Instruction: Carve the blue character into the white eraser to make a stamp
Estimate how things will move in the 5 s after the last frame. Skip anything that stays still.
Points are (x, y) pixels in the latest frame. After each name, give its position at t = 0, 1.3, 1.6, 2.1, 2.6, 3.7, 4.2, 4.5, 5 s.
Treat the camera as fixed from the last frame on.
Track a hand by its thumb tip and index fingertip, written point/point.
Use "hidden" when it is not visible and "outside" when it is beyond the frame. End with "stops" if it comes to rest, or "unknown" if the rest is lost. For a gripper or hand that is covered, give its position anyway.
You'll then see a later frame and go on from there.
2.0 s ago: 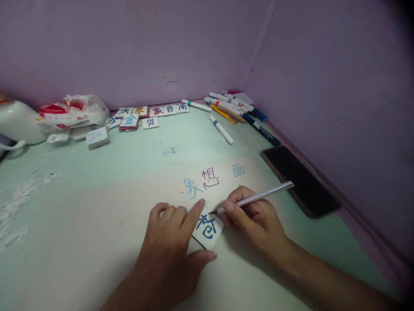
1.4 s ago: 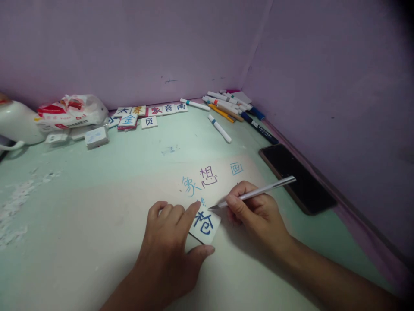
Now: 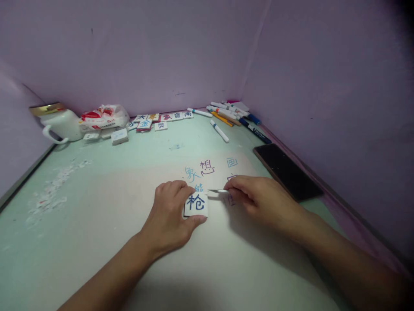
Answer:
silver craft knife: (228, 192) (230, 195) (226, 193) (225, 194) (227, 194) (229, 198) stops
right hand: (233, 192)/(225, 195) (219, 196)/(223, 200) (215, 194)/(216, 196) (215, 194)/(213, 196) (217, 196)/(217, 198) (219, 198)/(217, 202) (219, 200)/(218, 203) stops

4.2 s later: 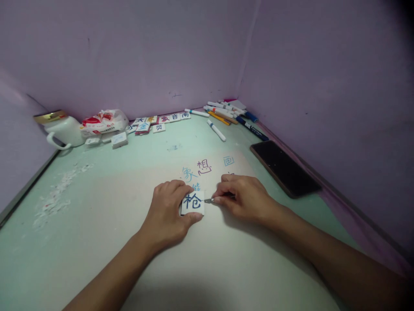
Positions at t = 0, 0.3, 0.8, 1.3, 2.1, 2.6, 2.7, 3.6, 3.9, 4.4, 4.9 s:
silver craft knife: (226, 197) (227, 198) (227, 198) (226, 198) (228, 188) (225, 179) (226, 178) (248, 184) (251, 187) (242, 188) (233, 195)
right hand: (216, 198)/(216, 202) (216, 199)/(216, 202) (219, 199)/(218, 203) (217, 199)/(216, 202) (221, 185)/(218, 187) (227, 178)/(221, 180) (226, 179)/(218, 183) (218, 188)/(217, 188) (219, 190)/(223, 195) (219, 189)/(216, 196) (207, 200)/(210, 190)

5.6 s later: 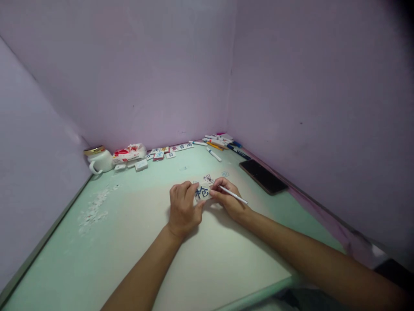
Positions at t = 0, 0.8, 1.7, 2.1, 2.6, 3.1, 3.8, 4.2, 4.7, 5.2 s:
white eraser block with blue character: (202, 193) (203, 193) (207, 208) (207, 208) (208, 208) (209, 208) (207, 207) (207, 208) (208, 210) (208, 206)
silver craft knife: (230, 193) (232, 192) (240, 195) (238, 197) (233, 192) (231, 192) (225, 188) (214, 180) (220, 175) (220, 175)
left hand: (202, 198)/(201, 184) (204, 200)/(200, 185) (204, 214)/(211, 200) (202, 213)/(211, 201) (210, 218)/(208, 197) (208, 217)/(210, 198) (205, 216)/(208, 197) (209, 217)/(207, 199) (210, 219)/(207, 201) (205, 216)/(208, 198)
right hand: (209, 192)/(216, 188) (210, 193)/(217, 189) (223, 199)/(223, 206) (222, 205)/(221, 206) (221, 201)/(220, 203) (219, 200)/(218, 204) (222, 192)/(210, 186) (215, 176)/(204, 176) (220, 149)/(221, 146) unknown

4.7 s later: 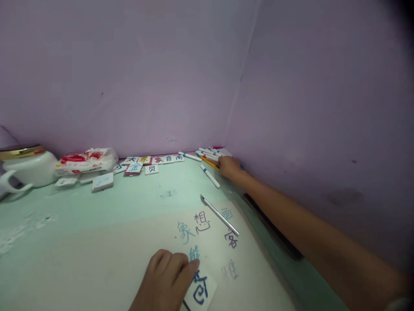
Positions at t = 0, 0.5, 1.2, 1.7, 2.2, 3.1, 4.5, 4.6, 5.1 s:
wooden-handled carving gouge: hidden hidden (246, 269) (244, 286) (242, 287) (236, 282) (241, 304) stops
left hand: outside/(199, 266) (194, 310)/(202, 268) (194, 310)/(203, 267) outside/(199, 263) outside/(200, 263) outside/(198, 264) outside/(192, 274) outside/(192, 276) outside/(192, 279)

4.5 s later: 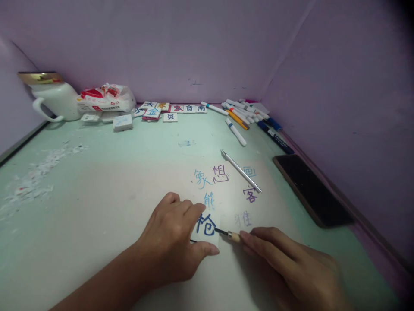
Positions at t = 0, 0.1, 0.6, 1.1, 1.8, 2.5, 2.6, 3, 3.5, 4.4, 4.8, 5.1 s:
wooden-handled carving gouge: (249, 244) (249, 242) (249, 242) (248, 231) (239, 217) (238, 216) (235, 216) (238, 219) (237, 220) (244, 235) (243, 241) (242, 241)
right hand: (265, 249)/(241, 236) (264, 251)/(241, 236) (262, 248)/(239, 235) (258, 233)/(238, 232) (245, 215)/(229, 221) (235, 217)/(227, 220) (235, 219)/(226, 220) (242, 217)/(226, 222) (241, 218)/(228, 224) (249, 233)/(231, 234) (252, 244)/(233, 236) (253, 246)/(233, 237)

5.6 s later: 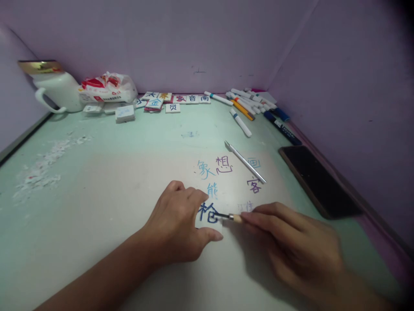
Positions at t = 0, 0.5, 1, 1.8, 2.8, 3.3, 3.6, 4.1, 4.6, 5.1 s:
wooden-handled carving gouge: (251, 221) (253, 219) (251, 223) (251, 232) (248, 226) (246, 223) (250, 221) (249, 226) stops
left hand: (218, 233)/(206, 204) (219, 231)/(208, 209) (218, 231)/(209, 208) (220, 234)/(208, 210) stops
right hand: (262, 224)/(242, 218) (261, 221)/(241, 213) (265, 223)/(242, 221) (271, 243)/(244, 229) unknown

